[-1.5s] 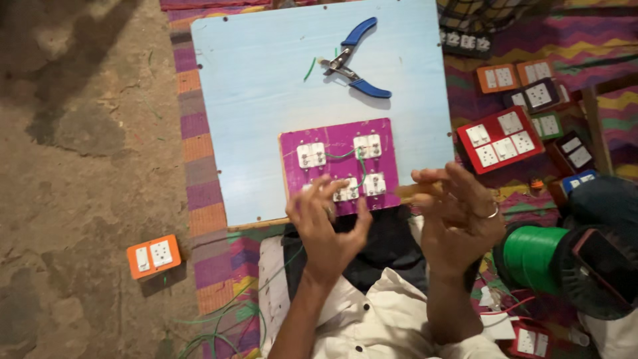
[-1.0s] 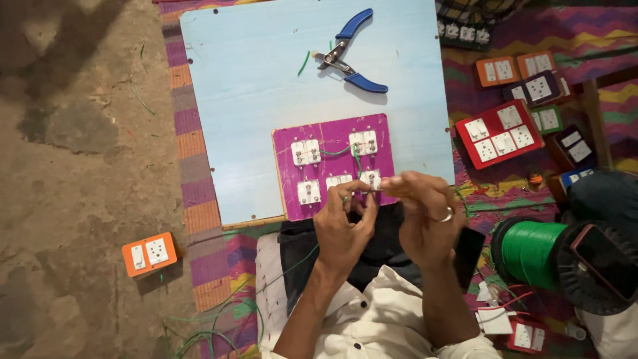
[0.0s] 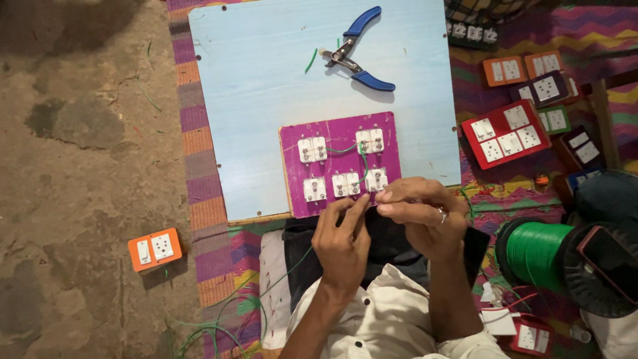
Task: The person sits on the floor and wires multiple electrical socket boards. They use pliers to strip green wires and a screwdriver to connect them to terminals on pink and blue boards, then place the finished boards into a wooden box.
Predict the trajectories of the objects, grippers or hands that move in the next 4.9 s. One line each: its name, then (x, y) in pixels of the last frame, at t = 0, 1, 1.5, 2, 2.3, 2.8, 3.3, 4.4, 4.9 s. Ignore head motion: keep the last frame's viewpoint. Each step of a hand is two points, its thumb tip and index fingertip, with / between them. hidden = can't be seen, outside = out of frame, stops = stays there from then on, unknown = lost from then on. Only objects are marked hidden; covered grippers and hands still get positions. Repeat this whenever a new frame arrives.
blue-handled wire stripper pliers: (350, 54) (350, 54) (350, 54) (350, 54) (350, 54) (350, 54) (350, 54) (373, 223) (378, 226)
yellow-handled screwdriver: (387, 199) (391, 191) (395, 191) (397, 193) (398, 200) (391, 195) (324, 114) stops
long green wire: (288, 272) (291, 262) (293, 258) (292, 252) (294, 249) (294, 250) (289, 244) (277, 227) (276, 228)
left hand: (360, 216)/(363, 194) (366, 210)/(373, 178) (379, 197)/(367, 176) (372, 194)/(372, 181) (370, 204)/(377, 175) (375, 194)/(364, 168) (380, 188)/(370, 180) (352, 204)/(345, 198) (350, 210)/(344, 200)
right hand: (388, 205)/(385, 207) (393, 206)/(391, 182) (425, 186)/(412, 178) (410, 200)/(400, 193) (385, 212)/(404, 195) (401, 208)/(394, 186) (335, 82)/(338, 77) (356, 234)/(350, 217) (360, 232)/(360, 221)

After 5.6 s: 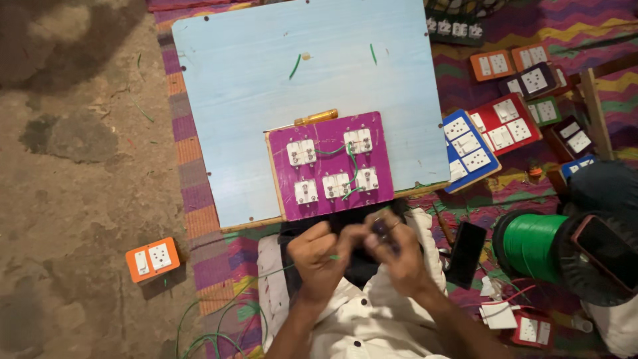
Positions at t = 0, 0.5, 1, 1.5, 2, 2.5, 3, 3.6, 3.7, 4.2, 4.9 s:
blue-handled wire stripper pliers: (381, 231) (401, 208) (392, 204) (427, 199) (343, 78) (323, 61) stops
yellow-handled screwdriver: (308, 120) (308, 120) (308, 120) (308, 120) (308, 120) (397, 107) (373, 199) (366, 210) (365, 210) (378, 188) (357, 193)
long green wire: (277, 270) (279, 251) (279, 257) (278, 258) (278, 260) (270, 254) stops
left hand: (356, 232)/(330, 250) (359, 195)/(354, 189) (352, 197)/(353, 186) (348, 198)/(348, 186) (367, 196)/(355, 186) (346, 199)/(336, 193) (336, 198)/(332, 191) (336, 200)/(337, 184) (335, 200)/(337, 185) (342, 202)/(329, 205) (347, 199)/(331, 200)
right hand: (373, 238)/(371, 228) (387, 208)/(397, 180) (388, 214)/(382, 173) (411, 216)/(418, 184) (321, 114)/(319, 78) (414, 84)/(420, 65) (356, 200)/(354, 185) (352, 202)/(359, 199) (355, 204)/(355, 196) (372, 199)/(392, 148) (366, 194)/(368, 181)

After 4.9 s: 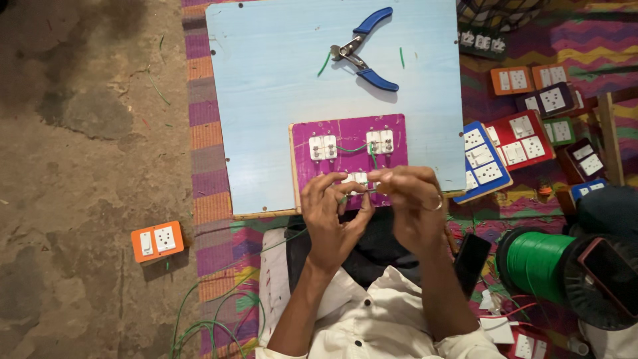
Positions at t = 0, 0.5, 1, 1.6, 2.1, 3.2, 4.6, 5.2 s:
yellow-handled screwdriver: (383, 188) (386, 199) (388, 194) (388, 195) (384, 196) (369, 200) (367, 194) (373, 200)
left hand: (367, 194)/(352, 195) (367, 196)/(357, 190) (367, 197)/(357, 189) (368, 197)/(353, 203) (371, 197)/(356, 192) (358, 198)/(340, 200) (344, 207)/(345, 187) (352, 199)/(341, 183)
right hand: (390, 190)/(395, 177) (375, 203)/(391, 179) (378, 200)/(392, 180) (380, 202)/(382, 181) (385, 202)/(372, 188) (358, 209)/(365, 192) (375, 195)/(365, 196) (358, 210)/(368, 192)

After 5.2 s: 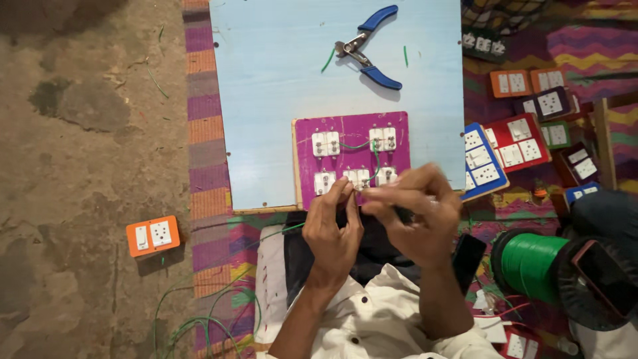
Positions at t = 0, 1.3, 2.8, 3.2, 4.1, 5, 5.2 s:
blue-handled wire stripper pliers: (363, 48) (362, 39) (333, 233) (356, 242) (382, 220) (404, 210) (402, 111)
yellow-handled screwdriver: (377, 196) (330, 111) stops
long green wire: (282, 231) (280, 230) (244, 274) (246, 278) (259, 264) (265, 256) (253, 265)
left hand: (355, 195)/(344, 178) (358, 191)/(356, 170) (309, 214)/(302, 208) (331, 239)/(324, 232) (342, 197)/(346, 193) (363, 209)/(326, 195) (325, 192)/(317, 190)
right hand: (361, 207)/(373, 189) (331, 52)/(336, 30) (320, 240)/(326, 237) (349, 245)/(355, 227) (372, 230)/(381, 182) (382, 215)/(394, 193) (373, 129)/(405, 79)

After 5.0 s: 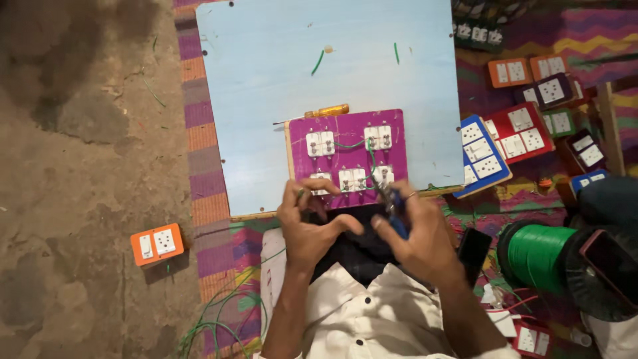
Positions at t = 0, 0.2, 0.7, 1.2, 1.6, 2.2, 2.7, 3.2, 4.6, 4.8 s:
blue-handled wire stripper pliers: (394, 209) (383, 112) (351, 56) stops
yellow-handled screwdriver: (320, 113) (320, 113) (350, 106) (332, 193) (325, 204) (369, 164) (347, 212) (346, 217) (329, 211) (323, 209)
long green wire: (261, 262) (250, 272) (237, 278) (239, 281) (239, 280) (238, 290) (243, 281) (244, 282) (240, 282) (238, 282)
left hand: (355, 210)/(319, 198) (318, 196)/(309, 194) (319, 198)/(295, 202) (320, 198)/(296, 195) (320, 209)/(305, 196) (321, 197)/(297, 198) (303, 187)/(293, 194) (304, 188)/(293, 195) (315, 196)/(299, 195) (305, 198)/(304, 191)
right hand: (375, 215)/(387, 192) (360, 131)/(388, 79) (345, 106)/(348, 92) (333, 182)/(333, 177) (308, 215)/(314, 202) (366, 167)/(358, 148) (329, 198)/(333, 190) (330, 202)/(332, 196) (323, 206)/(312, 196) (334, 218)/(313, 210)

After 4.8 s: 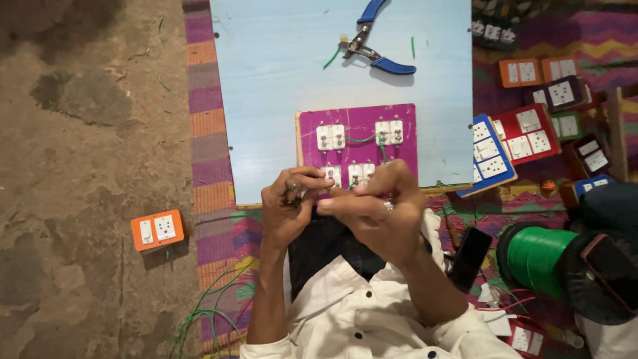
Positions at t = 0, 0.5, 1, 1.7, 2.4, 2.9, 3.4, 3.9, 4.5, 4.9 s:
yellow-handled screwdriver: (337, 200) (336, 210) (436, 194) (432, 191) (439, 195) (435, 184) (443, 185) (432, 184) (439, 187) (437, 188)
long green wire: (243, 269) (242, 270) (306, 251) (311, 242) (313, 240) (312, 242) (311, 245) (313, 251) (312, 236) (311, 234)
left hand: (315, 188)/(314, 180) (321, 187)/(311, 183) (411, 200)/(391, 188) (404, 187)/(401, 182) (415, 191)/(398, 188) (390, 202)/(395, 188) (391, 199)/(394, 190) (399, 191)/(397, 183) (401, 194)/(407, 177) (399, 196)/(409, 175)
right hand: (347, 210)/(328, 201) (319, 217)/(331, 192) (469, 189)/(470, 167) (445, 205)/(446, 192) (438, 212)/(441, 206) (450, 185)/(445, 190) (450, 197)/(443, 193) (447, 185)/(445, 187) (432, 199)/(448, 179) (433, 189)/(449, 177)

